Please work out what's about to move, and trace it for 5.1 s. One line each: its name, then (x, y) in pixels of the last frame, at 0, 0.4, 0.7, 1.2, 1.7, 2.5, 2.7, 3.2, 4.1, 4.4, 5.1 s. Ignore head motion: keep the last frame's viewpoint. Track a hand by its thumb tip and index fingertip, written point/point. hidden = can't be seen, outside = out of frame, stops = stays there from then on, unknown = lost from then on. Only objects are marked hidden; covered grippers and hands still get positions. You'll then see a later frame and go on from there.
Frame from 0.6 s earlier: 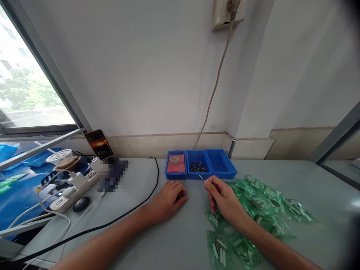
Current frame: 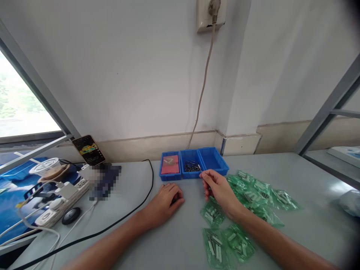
small dark metal screw: (201, 172) (195, 181) (186, 197) (186, 200) (186, 198) (185, 198) (185, 198) (184, 200) (186, 201) stops
right hand: (200, 172)/(202, 179) (196, 180)/(195, 185) (190, 197)/(188, 204) (189, 201)/(186, 205) (189, 200)/(187, 205) (191, 201)/(185, 203) (190, 201)/(186, 203) (190, 204)/(186, 204) (192, 204)/(190, 206) (195, 201)/(191, 204) (197, 199)/(193, 202)

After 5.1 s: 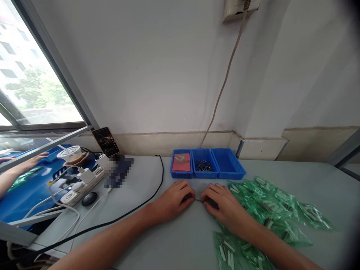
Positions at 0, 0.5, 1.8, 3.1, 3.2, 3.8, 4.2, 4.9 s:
small dark metal screw: (198, 200) (200, 206) (196, 205) hidden hidden (210, 186) (208, 183) (206, 186)
right hand: (208, 200)/(203, 203) (202, 208)/(201, 210) (201, 207)/(200, 205) (210, 193)/(209, 197) (210, 192)/(208, 195) (212, 187)/(207, 187) (215, 185)/(204, 181) (212, 187)/(206, 188)

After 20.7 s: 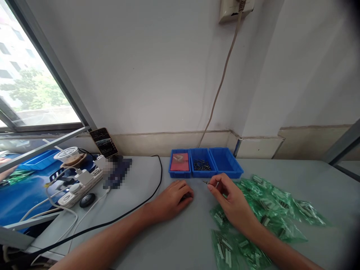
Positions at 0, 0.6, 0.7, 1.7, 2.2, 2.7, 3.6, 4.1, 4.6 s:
small dark metal screw: (205, 183) (211, 177) (211, 177) (212, 176) (209, 178) (213, 175) (216, 173) hidden hidden
left hand: (191, 199)/(191, 199) (191, 199)/(192, 199) (191, 199)/(192, 200) (191, 199)/(191, 199) (191, 199)/(191, 199) (191, 199)/(192, 199) (192, 199)/(192, 200) (192, 199)/(191, 199) (196, 208)/(187, 194)
right hand: (210, 184)/(211, 187) (214, 177)/(213, 188) (214, 176)/(213, 188) (216, 178)/(215, 181) (212, 180)/(213, 183) (215, 176)/(215, 184) (218, 172)/(217, 174) (215, 174)/(214, 169) (215, 175)/(214, 174)

